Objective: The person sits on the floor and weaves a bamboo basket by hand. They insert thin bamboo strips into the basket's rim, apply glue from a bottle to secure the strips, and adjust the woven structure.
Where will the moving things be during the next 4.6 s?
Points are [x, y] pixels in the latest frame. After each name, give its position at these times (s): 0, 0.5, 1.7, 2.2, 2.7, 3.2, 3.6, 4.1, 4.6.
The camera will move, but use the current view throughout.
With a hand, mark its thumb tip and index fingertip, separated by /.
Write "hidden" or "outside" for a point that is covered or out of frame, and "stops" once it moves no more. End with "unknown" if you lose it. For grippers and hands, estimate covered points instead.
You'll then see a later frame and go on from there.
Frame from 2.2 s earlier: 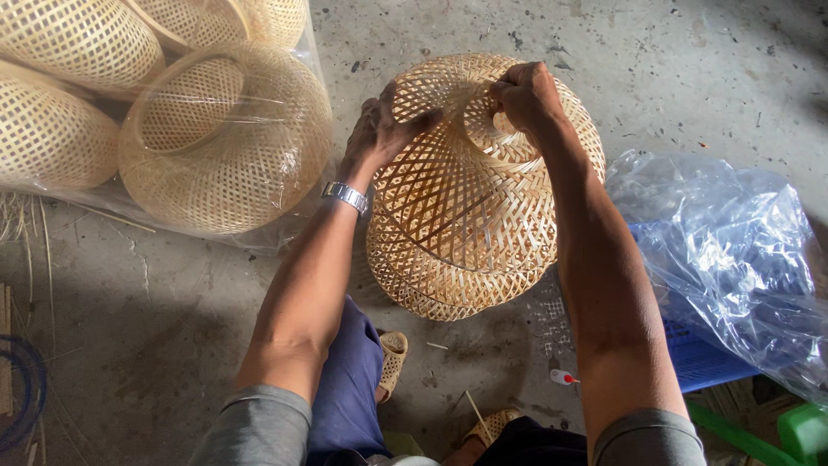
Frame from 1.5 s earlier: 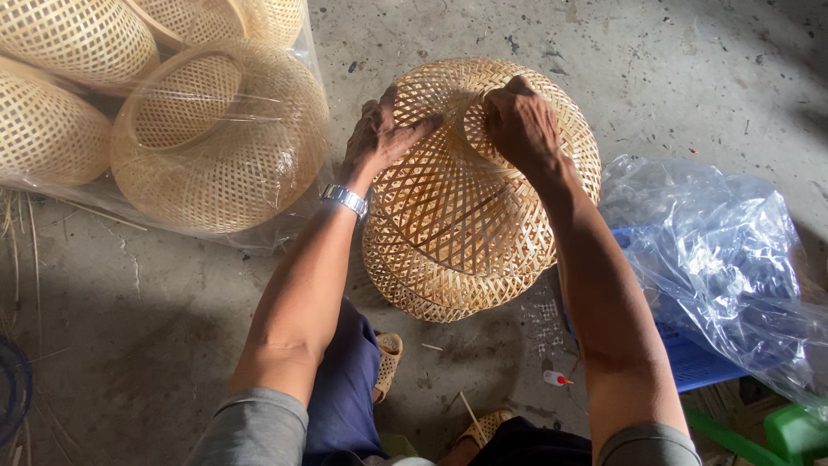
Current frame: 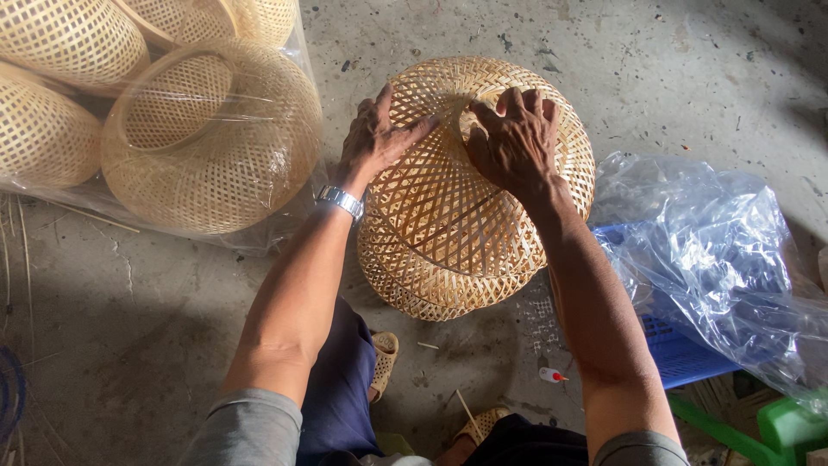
right hand: [477, 132]/[473, 105] [471, 128]/[471, 104] [476, 132]/[476, 104] [478, 136]/[473, 108] [486, 134]/[481, 112] [484, 136]/[481, 110] [488, 144]/[482, 115] [490, 135]/[485, 112] [552, 147]/[561, 114]

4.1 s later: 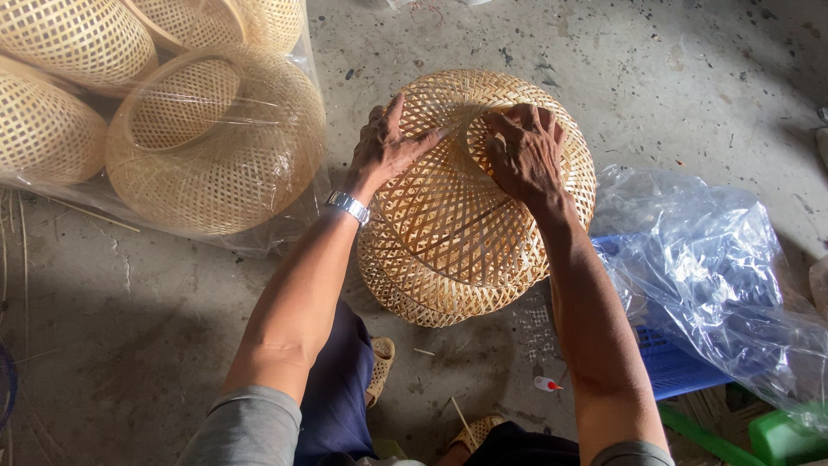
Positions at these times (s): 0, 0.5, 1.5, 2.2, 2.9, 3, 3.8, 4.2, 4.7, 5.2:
woven bamboo basket shade: [477, 175] [472, 177] [477, 171] [476, 172] [475, 167] [473, 166] [474, 194] [462, 205] [450, 214] [450, 214]
left hand: [444, 137]/[396, 91] [438, 138]/[390, 89] [454, 99]/[446, 109] [462, 101]/[453, 105] [416, 100]/[387, 73] [397, 104]/[360, 87] [384, 195]/[338, 157] [384, 210]/[335, 171] [354, 180]/[290, 124] [488, 281]/[513, 246]
right hand: [492, 141]/[487, 119] [553, 154]/[562, 123] [563, 186]/[588, 173] [565, 187]/[588, 176] [600, 190]/[610, 184] [587, 198]/[599, 191] [576, 238]/[585, 206] [575, 208]/[571, 186] [597, 236]/[590, 236] [451, 334]/[454, 329]

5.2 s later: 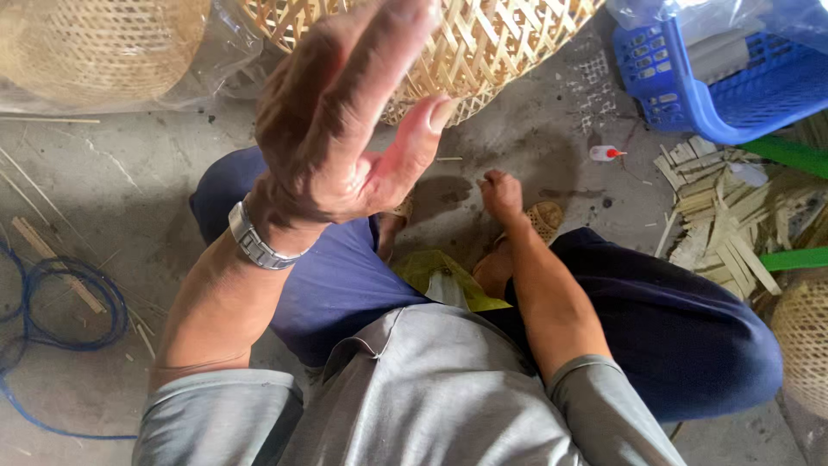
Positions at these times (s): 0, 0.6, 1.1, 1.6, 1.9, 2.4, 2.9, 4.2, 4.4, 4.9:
short thin bamboo strip: [502, 255] [502, 255] [502, 255] [502, 255] [502, 255] [502, 224] [552, 205] [526, 234] [532, 249] [521, 226]
left hand: [411, 111]/[380, 27] [401, 169]/[399, 112] [433, 216]/[472, 182] [456, 217]/[483, 201] [495, 201]/[522, 188] [494, 178]/[526, 160] [479, 212]/[508, 189] [521, 175]/[530, 153] [524, 190]/[545, 166] [505, 177]/[534, 142]
right hand: [479, 180]/[484, 173] [455, 186]/[453, 163] [708, 214]/[715, 203] [649, 256]/[651, 257] [592, 218]/[592, 218] [520, 197]/[522, 202] [628, 195]/[612, 208] [537, 199]/[521, 197] [542, 194]/[528, 194] [519, 236]/[542, 183]

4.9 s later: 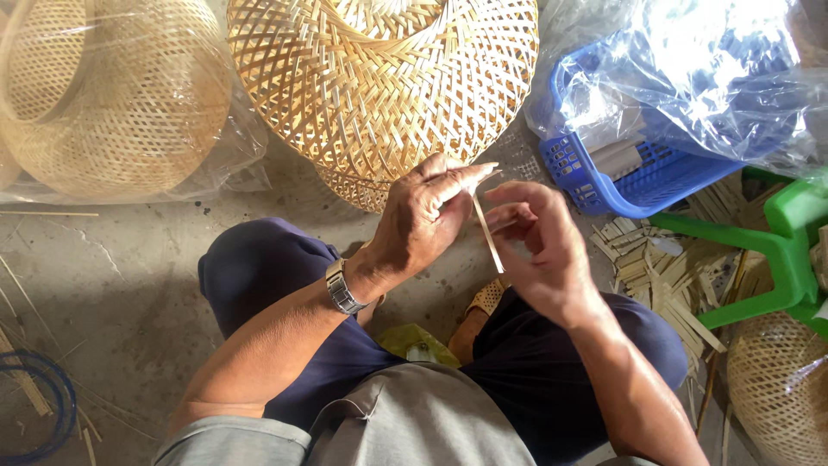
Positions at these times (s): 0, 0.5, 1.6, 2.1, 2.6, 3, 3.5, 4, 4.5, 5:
short thin bamboo strip: [486, 233] [524, 200] [528, 196] [521, 194] [494, 212] [501, 209] [491, 211] [492, 207] [457, 219] [462, 224]
left hand: [470, 195]/[488, 163] [472, 208]/[486, 195] [478, 217]/[489, 203] [469, 210]/[483, 182] [470, 205]/[485, 188] [471, 206]/[483, 191] [483, 208]/[491, 188] [482, 203]/[491, 192] [490, 205]/[486, 205] [488, 210]/[481, 199]
right hand: [485, 239]/[498, 193] [509, 207]/[514, 195] [528, 213]/[512, 174] [507, 210]/[490, 195] [505, 217]/[496, 196] [503, 211]/[500, 191] [500, 208]/[491, 193] [499, 209]/[492, 198] [502, 211]/[494, 207] [516, 213]/[510, 202]

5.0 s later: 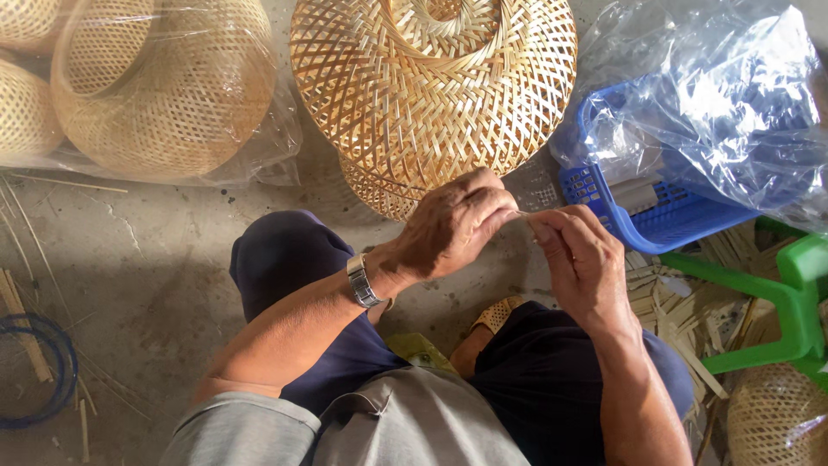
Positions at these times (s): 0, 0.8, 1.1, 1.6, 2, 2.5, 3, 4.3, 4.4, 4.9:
short thin bamboo strip: [524, 215] [510, 220] [515, 221] [515, 213] [515, 199] [537, 188] [543, 200] [522, 210] stops
left hand: [513, 219]/[509, 208] [501, 220]/[507, 218] [501, 223]/[506, 220] [500, 212]/[494, 213] [506, 205]/[505, 198] [511, 231]/[536, 189] [516, 228]/[537, 204] [512, 205]/[505, 204] stops
right hand: [540, 225]/[535, 215] [528, 235]/[524, 210] [528, 233]/[525, 214] [539, 221]/[535, 213] [519, 221]/[520, 202] [535, 219]/[539, 191] [553, 215]/[551, 202] [536, 219]/[525, 218] stops

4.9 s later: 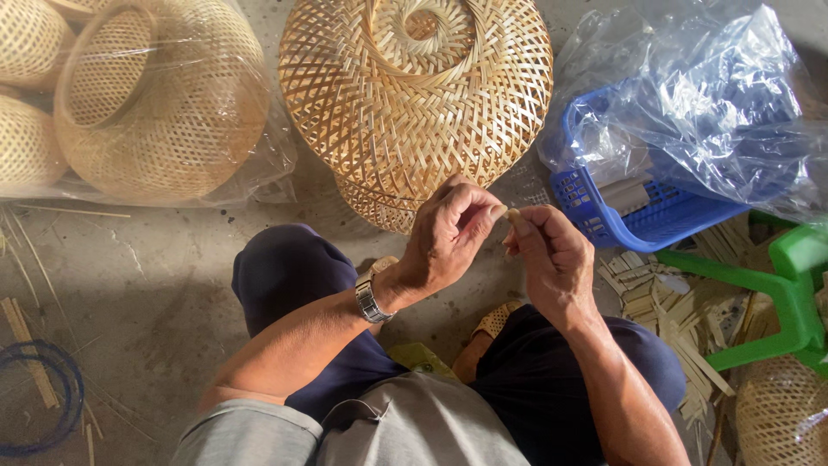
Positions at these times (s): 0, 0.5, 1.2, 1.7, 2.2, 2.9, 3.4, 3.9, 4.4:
short thin bamboo strip: [508, 212] [505, 211] [520, 202] [511, 212] [507, 203] [499, 214] [502, 215] [580, 193] [614, 56]
left hand: [498, 212]/[492, 208] [499, 213]/[490, 210] [513, 232]/[522, 206] [497, 214]/[504, 212] [496, 211]/[501, 200] [491, 211]/[489, 208] [492, 213]/[489, 210] [427, 108]/[401, 71] [314, 78]/[252, 82]
right hand: [519, 221]/[510, 222] [513, 222]/[507, 215] [532, 220]/[520, 205] [519, 222]/[509, 221] [516, 214]/[505, 223] [507, 220]/[505, 218] [514, 221]/[505, 218] [583, 198]/[581, 207] [619, 53]/[613, 67]

